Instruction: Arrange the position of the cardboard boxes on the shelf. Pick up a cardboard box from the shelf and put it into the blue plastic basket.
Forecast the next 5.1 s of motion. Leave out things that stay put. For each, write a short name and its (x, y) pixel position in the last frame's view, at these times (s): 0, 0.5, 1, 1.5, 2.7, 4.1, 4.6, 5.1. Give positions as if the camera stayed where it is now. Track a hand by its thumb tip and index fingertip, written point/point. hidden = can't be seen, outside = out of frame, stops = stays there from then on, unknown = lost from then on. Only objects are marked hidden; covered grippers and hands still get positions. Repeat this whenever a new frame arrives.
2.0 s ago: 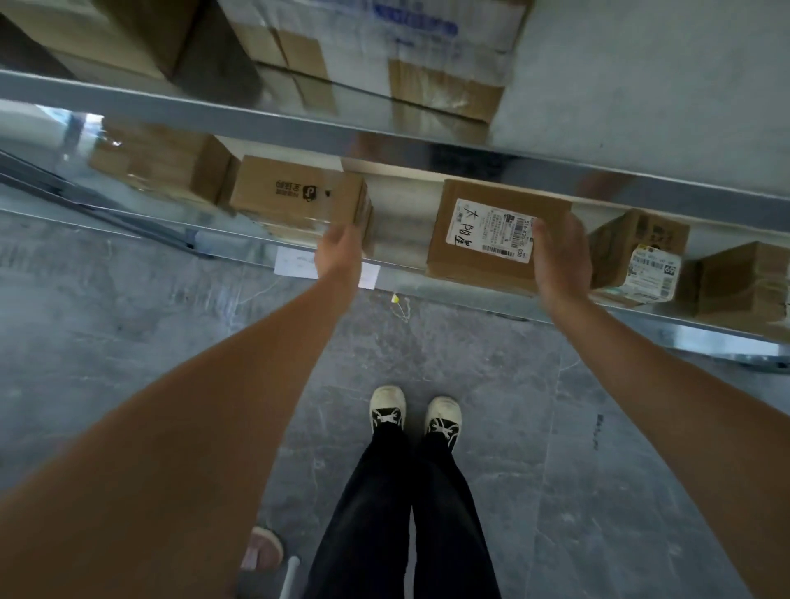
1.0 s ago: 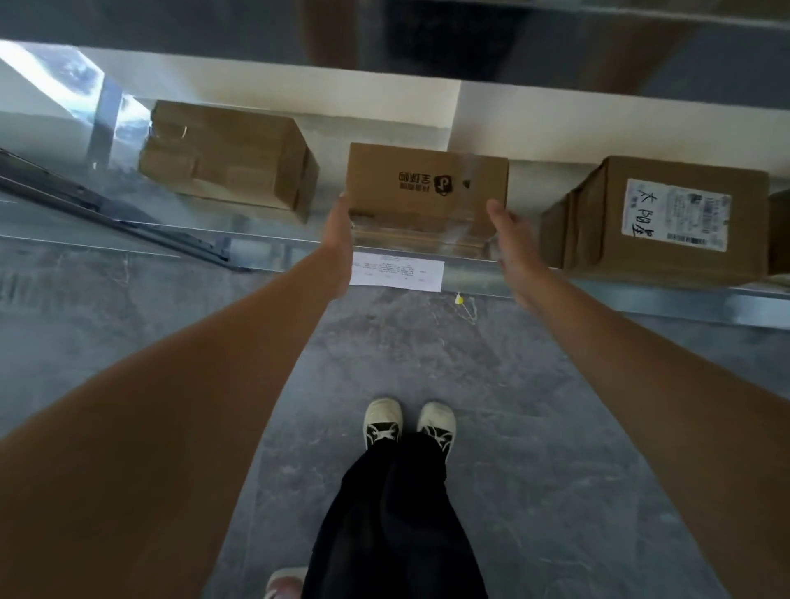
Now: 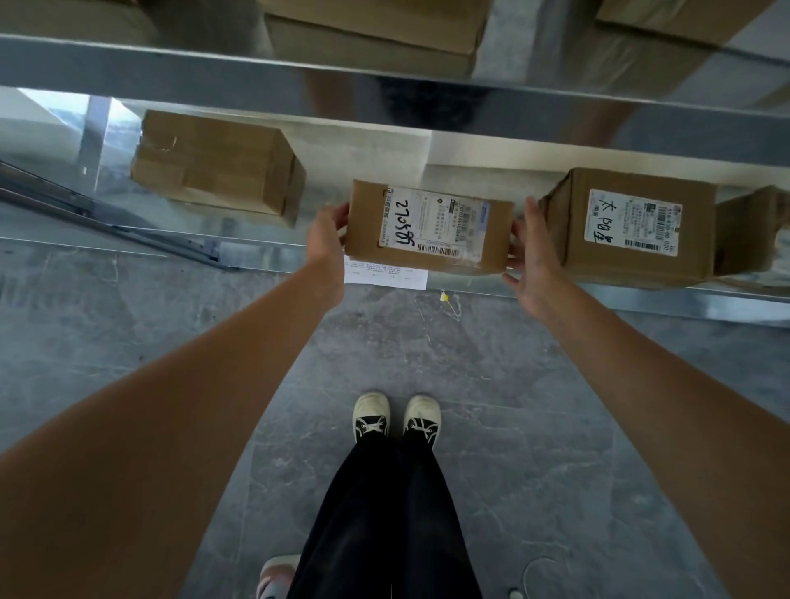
small cardboard box labeled 270595: (430, 227) (432, 209) (425, 210) stops
cardboard box with a white 超期 note: (216, 164) (216, 164) (216, 164) (216, 164) (220, 167) (216, 221) (223, 271) (184, 272)
left hand: (345, 216)/(370, 212) (362, 199)/(383, 207) (351, 203)/(365, 210) (213, 266)/(224, 275) (120, 179)/(145, 185) (87, 193)/(142, 217) (139, 258)/(161, 292) (87, 226)/(164, 251)
right hand: (523, 197)/(494, 218) (508, 193)/(487, 212) (494, 192)/(482, 209) (396, 200)/(419, 180) (249, 179)/(271, 183) (254, 193)/(246, 200) (201, 182)/(283, 194) (181, 220)/(201, 245)

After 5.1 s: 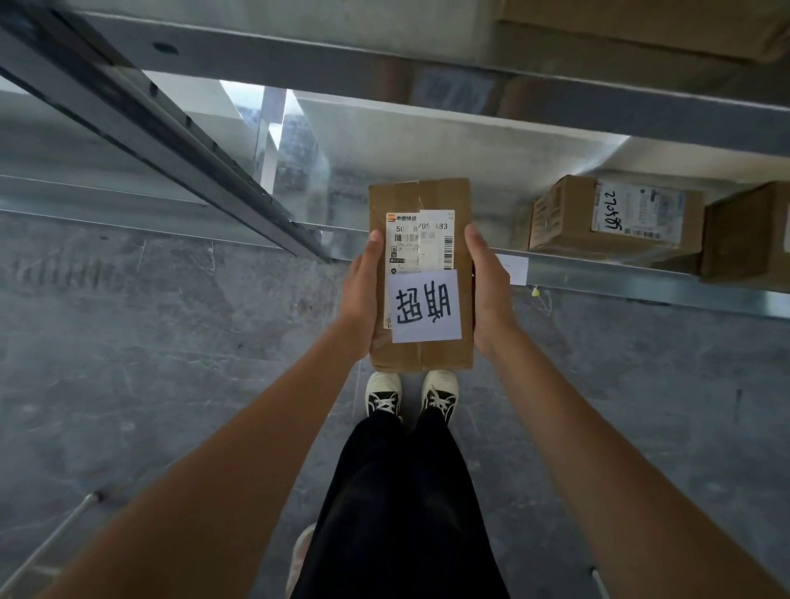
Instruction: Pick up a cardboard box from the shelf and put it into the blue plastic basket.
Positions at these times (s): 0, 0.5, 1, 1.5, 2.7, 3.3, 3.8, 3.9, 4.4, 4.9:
cardboard box with a white 超期 note: (421, 274) (479, 337) outside outside outside outside outside outside outside outside
left hand: (384, 234)/(402, 254) (446, 263)/(450, 294) (754, 377)/(749, 426) outside unknown
right hand: (464, 229)/(439, 249) (540, 278)/(499, 288) outside outside unknown

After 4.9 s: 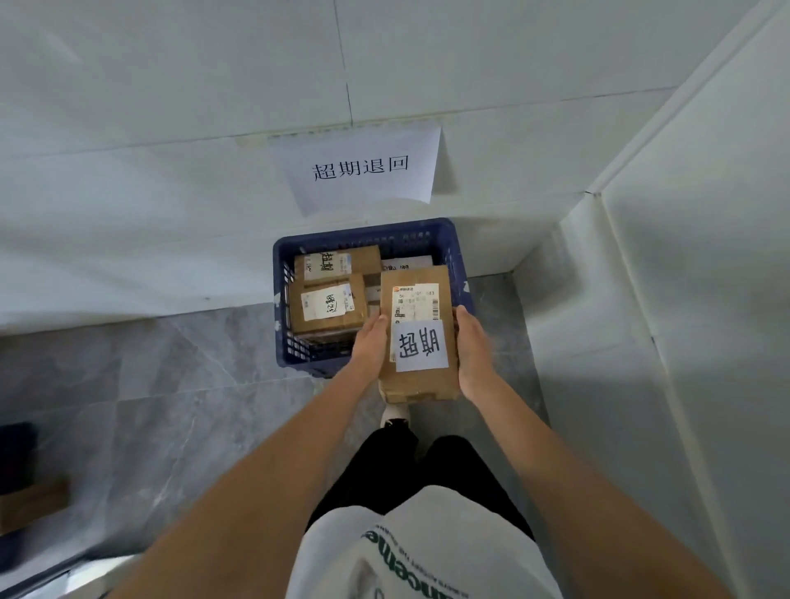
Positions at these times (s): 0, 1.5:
cardboard box with a white 超期 note: (418, 333) (405, 277)
left hand: (385, 316)/(387, 314) (384, 274)/(393, 277)
right hand: (456, 311)/(435, 322) (424, 257)/(409, 265)

